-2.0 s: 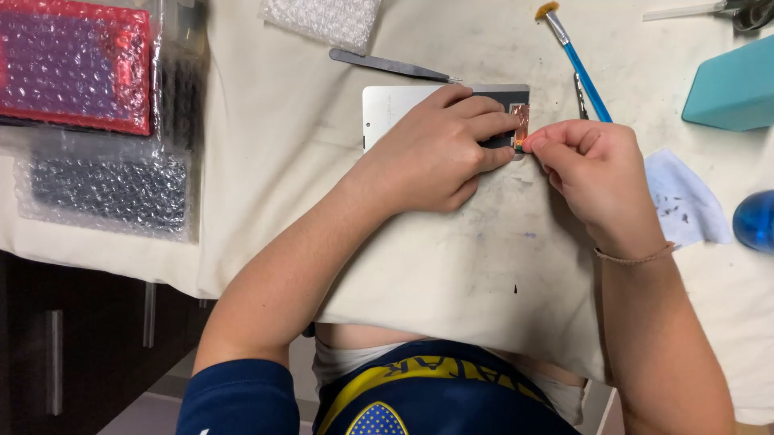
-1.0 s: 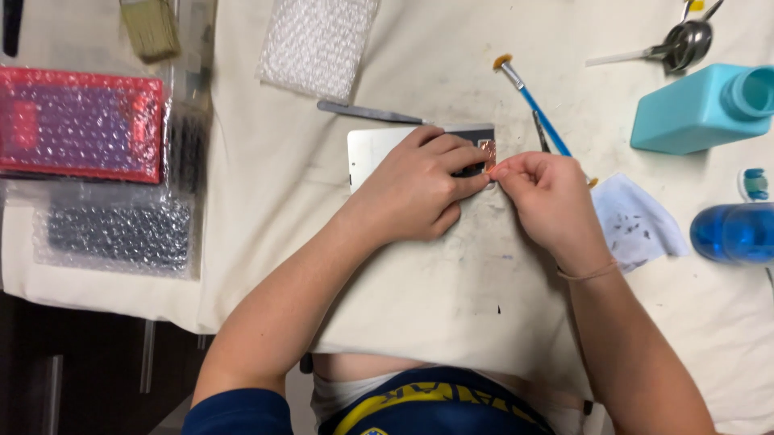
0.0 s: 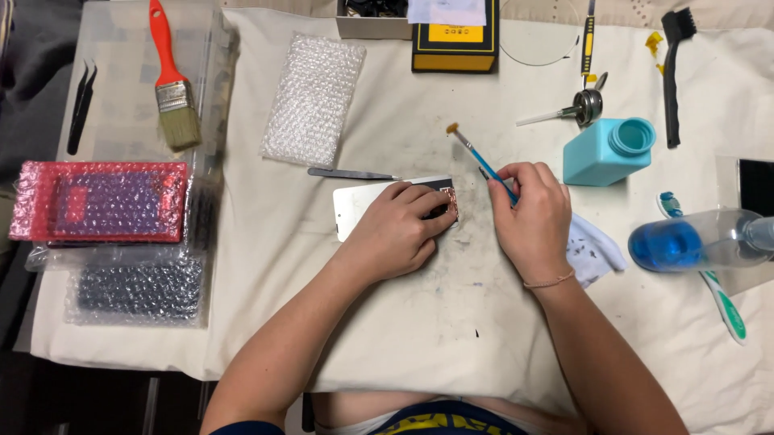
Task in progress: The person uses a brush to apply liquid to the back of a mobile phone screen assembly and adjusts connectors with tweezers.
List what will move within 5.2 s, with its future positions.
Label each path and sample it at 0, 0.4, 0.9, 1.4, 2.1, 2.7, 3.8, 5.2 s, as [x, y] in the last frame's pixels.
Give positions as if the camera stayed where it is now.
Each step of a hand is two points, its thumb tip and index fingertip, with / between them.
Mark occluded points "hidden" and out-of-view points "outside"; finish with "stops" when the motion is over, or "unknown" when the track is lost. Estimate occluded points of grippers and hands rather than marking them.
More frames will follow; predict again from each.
blue double-ended paintbrush: [496, 179] [677, 174] [702, 193] [502, 187] [505, 201] [498, 215] [450, 210] [435, 205]
left hand: [431, 232]/[456, 216] [432, 229]/[457, 212] [447, 256]/[457, 211] [484, 286]/[450, 216] [480, 287]/[455, 215] [479, 297]/[451, 220] [363, 225]/[367, 229] [357, 228]/[349, 217]
right hand: [494, 183]/[502, 180] [674, 168]/[671, 167] [667, 170]/[678, 172] [470, 188]/[469, 191] [479, 195]/[471, 198] [471, 208]/[465, 210] [423, 212]/[419, 218] [406, 210]/[403, 217]

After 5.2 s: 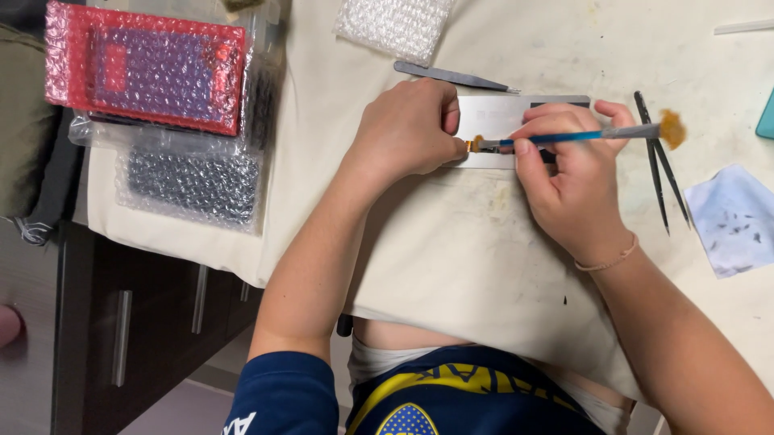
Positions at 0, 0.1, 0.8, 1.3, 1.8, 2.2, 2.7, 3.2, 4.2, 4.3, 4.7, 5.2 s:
blue double-ended paintbrush: [568, 137] [555, 142] [560, 139] [573, 137] [579, 130] [580, 130] [571, 133] [567, 134] [586, 131] [602, 127] [638, 119] [627, 125]
left hand: [448, 152]/[442, 136] [459, 146]/[443, 135] [472, 147]/[444, 137] [464, 151]/[443, 136] stops
right hand: [524, 137]/[517, 146] [511, 141]/[502, 148] [515, 141]/[511, 145] [525, 141]/[522, 145] [522, 138]/[528, 140] [523, 137]/[531, 138] [512, 142]/[522, 141] [504, 145]/[513, 142] [519, 141]/[528, 140] [534, 140]/[544, 140] [572, 131]/[578, 132] [561, 139]/[567, 136]

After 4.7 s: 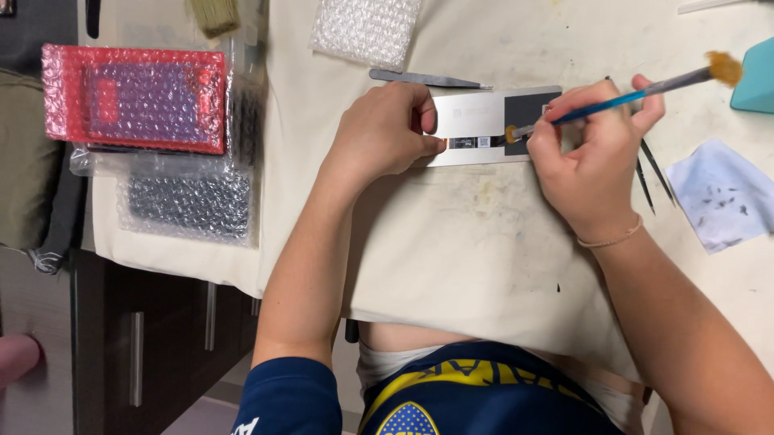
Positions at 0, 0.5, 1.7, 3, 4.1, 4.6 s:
blue double-ended paintbrush: [608, 104] [599, 110] outside outside outside outside
right hand: [547, 121]/[552, 122] [537, 131]/[542, 127] [708, 88]/[706, 74] outside outside outside

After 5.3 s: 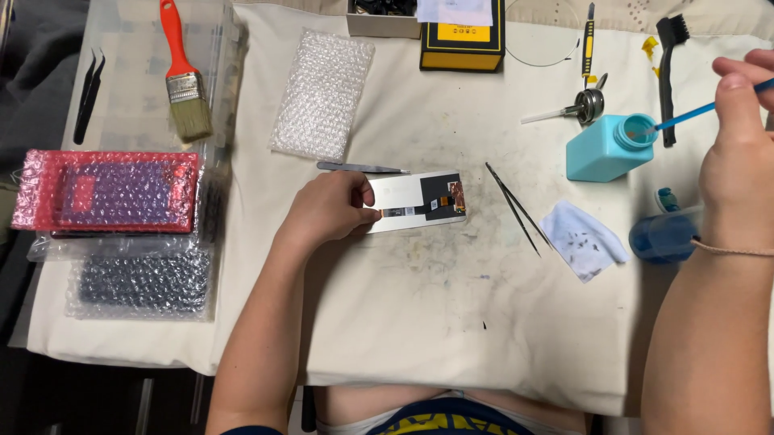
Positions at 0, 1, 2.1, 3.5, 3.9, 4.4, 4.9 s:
blue double-ended paintbrush: [726, 103] [725, 100] [710, 110] [736, 105] [634, 132] [406, 190] [401, 175]
right hand: [734, 77]/[717, 67] [755, 78]/[728, 69] [745, 78]/[711, 102] [754, 100]/[726, 139] [650, 121]/[650, 115] [368, 198]/[363, 200] [358, 194]/[359, 197]

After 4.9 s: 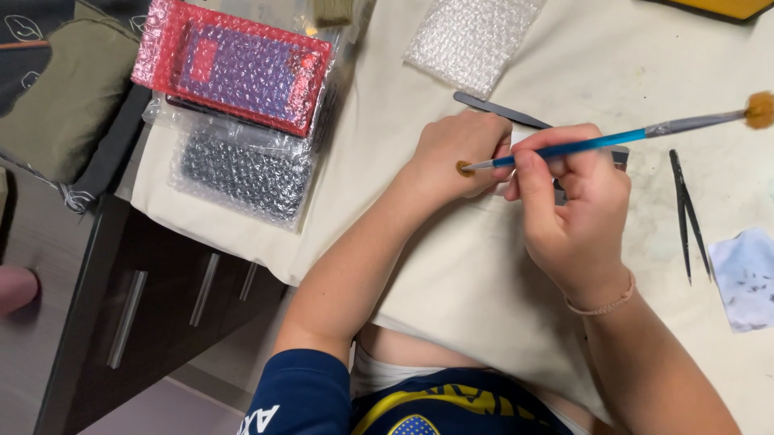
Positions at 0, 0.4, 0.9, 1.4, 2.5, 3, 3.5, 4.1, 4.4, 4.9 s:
blue double-ended paintbrush: [601, 141] [567, 193] [568, 211] [563, 214] [710, 136] [667, 142] [677, 152] [751, 148] [706, 180] [688, 184]
grey straight tweezers: [508, 114] [508, 114] [508, 114] [508, 114] [508, 114] [508, 114] [510, 101] stops
left hand: [491, 165]/[489, 168] [491, 189]/[490, 164] [490, 165]/[489, 164] [490, 171]/[487, 164] [499, 172]/[488, 166] [499, 175]/[491, 157] [501, 177]/[504, 127] [502, 179]/[513, 118] stops
right hand: [528, 149]/[525, 153] [512, 163]/[514, 170] [516, 175]/[539, 197] [508, 186]/[534, 197] [626, 137]/[601, 155] [600, 135]/[584, 156] [611, 140]/[592, 158] [660, 142]/[634, 158] [633, 170]/[609, 187] [621, 172]/[603, 190]

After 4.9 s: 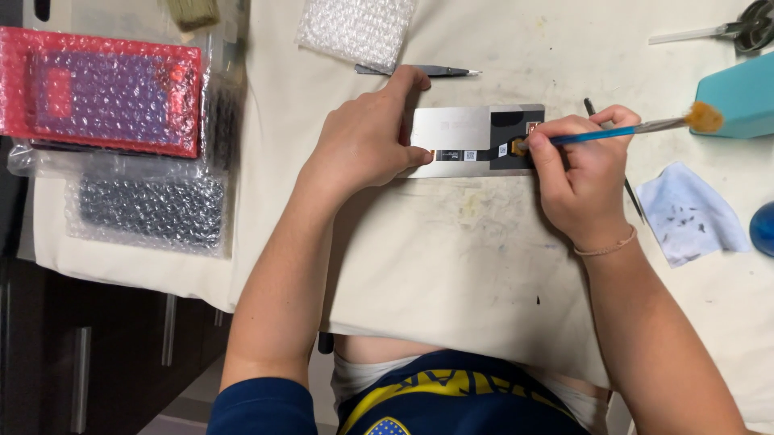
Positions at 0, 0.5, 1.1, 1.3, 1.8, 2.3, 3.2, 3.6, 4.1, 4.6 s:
blue double-ended paintbrush: [605, 133] [567, 147] [507, 161] [508, 159] [545, 147] [619, 145] [567, 151] [657, 143] [582, 181] [577, 179]
left hand: [423, 159]/[424, 96] [423, 160]/[423, 95] [417, 161]/[425, 96] [420, 159]/[424, 96] [417, 158]/[422, 94] [415, 158]/[424, 95] [451, 141]/[428, 96] [432, 146]/[428, 94] [456, 106]/[429, 99] [466, 150]/[429, 94]
right hand: [541, 132]/[528, 153] [502, 141]/[495, 161] [448, 149]/[444, 167] [443, 151]/[441, 164] [469, 144]/[467, 157] [532, 143]/[531, 156] [492, 150]/[492, 162] [593, 117]/[577, 119] [526, 145]/[514, 141] [517, 147]/[505, 143]

